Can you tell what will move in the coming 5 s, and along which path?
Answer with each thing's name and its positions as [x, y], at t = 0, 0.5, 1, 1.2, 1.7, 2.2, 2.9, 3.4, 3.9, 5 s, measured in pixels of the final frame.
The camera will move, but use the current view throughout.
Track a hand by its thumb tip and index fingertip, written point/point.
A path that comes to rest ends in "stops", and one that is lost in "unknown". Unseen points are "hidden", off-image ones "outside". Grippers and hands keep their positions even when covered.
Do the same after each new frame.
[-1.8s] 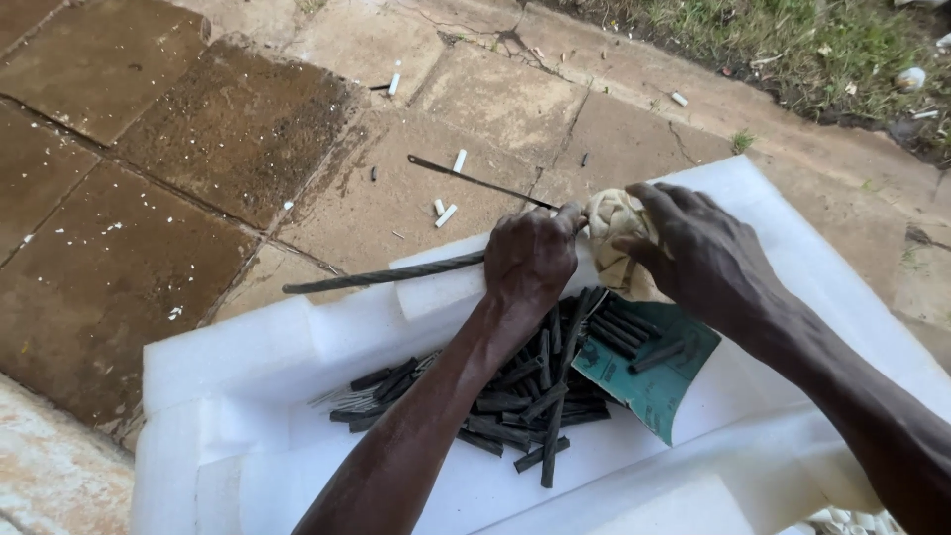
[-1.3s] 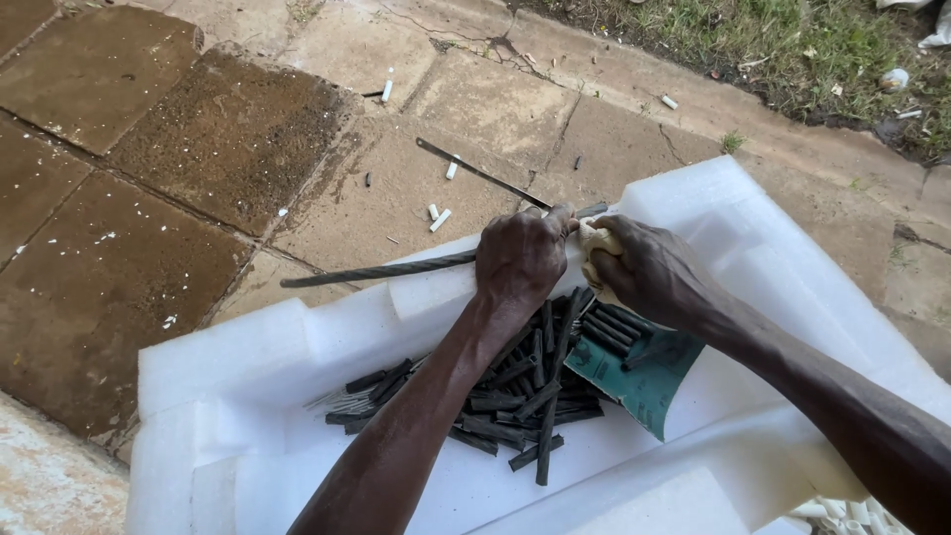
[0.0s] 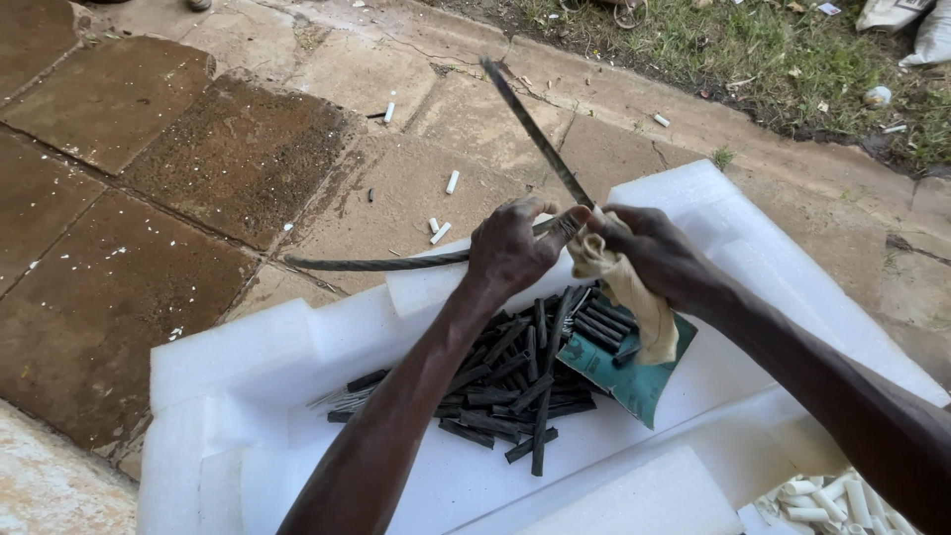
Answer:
hacksaw blade with cloth-wrapped handle: [559, 165] [527, 162] [516, 179] [528, 201] [517, 184] [557, 202] [539, 206] [550, 218] [562, 209] [551, 219]
long black cable: [438, 260] [436, 258] [439, 259] [435, 262] [433, 262] [437, 261] [436, 277] [432, 283] stops
left hand: [581, 210]/[556, 219] [561, 227]/[548, 239] [552, 221]/[543, 244] [545, 216]/[542, 242] [547, 218]/[546, 242] [537, 236]/[541, 234] [537, 234]/[523, 224] [537, 228]/[524, 230] stops
right hand: [583, 210]/[581, 242] [574, 205]/[571, 225] [568, 241]/[561, 218] [562, 258]/[562, 226] [548, 245]/[575, 235] [590, 270]/[592, 252] [574, 267]/[573, 249] [595, 264]/[582, 258] [588, 263]/[591, 253] [588, 269]/[586, 276]

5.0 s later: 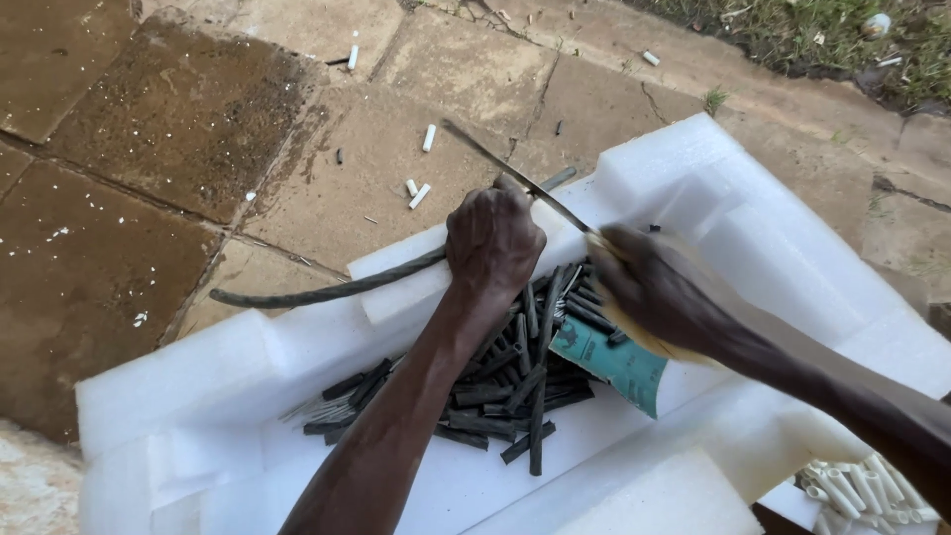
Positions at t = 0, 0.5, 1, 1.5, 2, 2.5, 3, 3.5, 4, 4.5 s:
hacksaw blade with cloth-wrapped handle: [542, 195] [517, 176] [514, 175] [532, 182] [552, 199] [589, 229] [552, 201] [520, 176] [517, 174] [511, 172]
left hand: [523, 204]/[510, 211] [522, 208]/[514, 213] [535, 210]/[517, 215] [526, 229]/[536, 220] [540, 214]/[527, 217] stops
right hand: [587, 254]/[583, 258] [566, 226]/[565, 229] [556, 213]/[562, 231] [581, 223]/[590, 263] [593, 257]/[594, 284] [640, 299]/[638, 320] [594, 274]/[586, 298] [564, 234]/[567, 257] [557, 224]/[574, 242] [553, 220]/[564, 239]

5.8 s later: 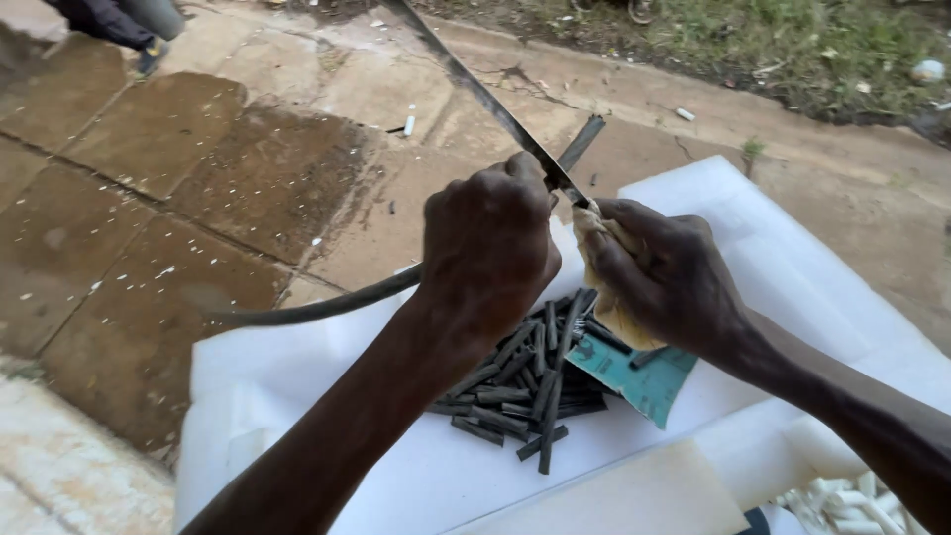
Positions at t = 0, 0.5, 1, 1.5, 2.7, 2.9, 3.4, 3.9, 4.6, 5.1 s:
hacksaw blade with cloth-wrapped handle: [523, 138] [395, 319] [413, 314] [422, 323] [414, 332] [432, 339] [414, 323] [430, 324] [431, 267] [408, 314]
long black cable: [410, 278] [312, 507] [332, 464] [335, 446] [351, 465] [326, 456] [338, 454] [321, 447] [327, 446] [325, 472]
left hand: [541, 203]/[522, 204] [450, 341]/[447, 356] [429, 327]/[424, 340] [429, 341]/[418, 348] [474, 376]/[468, 378] [433, 354]/[422, 358] [468, 367]/[465, 365] [411, 370]/[447, 345] [449, 347]/[442, 333] [449, 345]/[453, 348]
right hand: [590, 239]/[570, 215] [488, 360]/[510, 366] [492, 357]/[505, 361] [506, 367]/[526, 374] [494, 375]/[512, 384] [510, 382]/[540, 399] [489, 369]/[516, 384] [501, 368]/[541, 394] [511, 334]/[522, 355] [498, 367]/[507, 375]

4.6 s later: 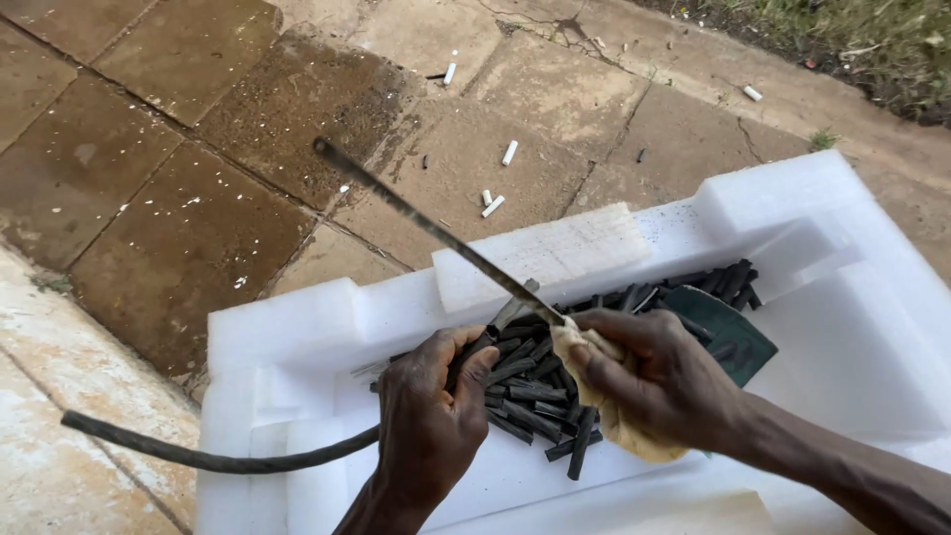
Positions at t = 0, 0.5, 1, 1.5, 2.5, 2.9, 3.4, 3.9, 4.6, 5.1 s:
hacksaw blade with cloth-wrapped handle: [481, 263] [448, 310] [457, 314] [455, 310] [456, 275] [445, 288] [445, 301] stops
long black cable: [352, 444] [347, 471] [370, 485] [369, 495] [467, 398] [463, 398] [467, 389] [526, 334] [476, 419] [493, 427]
left hand: [489, 351]/[482, 333] [489, 347]/[491, 349] [486, 347]/[491, 359] [492, 352]/[500, 360] [483, 343]/[496, 357] [479, 339]/[499, 334] [476, 335]/[481, 358] [521, 367]/[524, 346] [494, 355]/[498, 386] [517, 369]/[535, 367]
right hand: [567, 353]/[572, 373] [544, 382]/[550, 390] [541, 384]/[557, 400] [538, 380]/[557, 405] [550, 364]/[552, 380] [534, 372]/[537, 384] [535, 381]/[551, 395] [531, 380]/[546, 396] [539, 389]/[559, 401] [538, 387]/[541, 396]

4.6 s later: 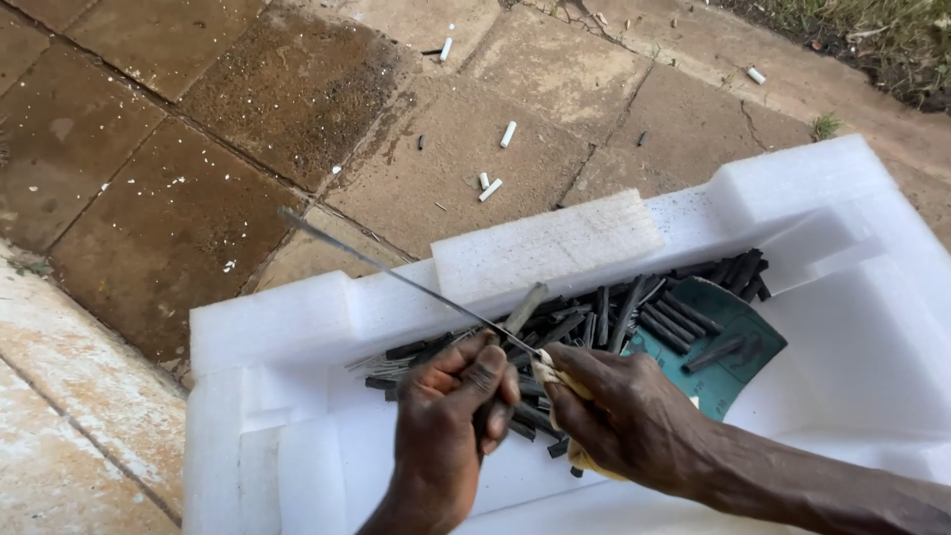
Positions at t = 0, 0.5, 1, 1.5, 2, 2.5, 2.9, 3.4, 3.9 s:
hacksaw blade with cloth-wrapped handle: [452, 305] [449, 300] [494, 240] [449, 324] [455, 328] [456, 332] [457, 322] [460, 327] [475, 277]
long black cable: [483, 416] [500, 423] [505, 431] [521, 353] [516, 353] [385, 491] [391, 479] [387, 460] [351, 463]
left hand: [501, 348]/[505, 381] [525, 363]/[543, 361] [533, 367]/[542, 401] [520, 361]/[524, 358] [516, 364]/[518, 368] [501, 361]/[494, 368] [508, 359]/[501, 365] [503, 364]/[501, 371] [489, 355]/[478, 347]
right hand: [549, 385]/[570, 398] [550, 385]/[552, 393] [576, 332]/[579, 352] [567, 390]/[555, 367] [565, 395]/[566, 393] [558, 398]/[555, 387] [558, 399]/[565, 401] [550, 397]/[573, 409] [562, 366]/[548, 354]

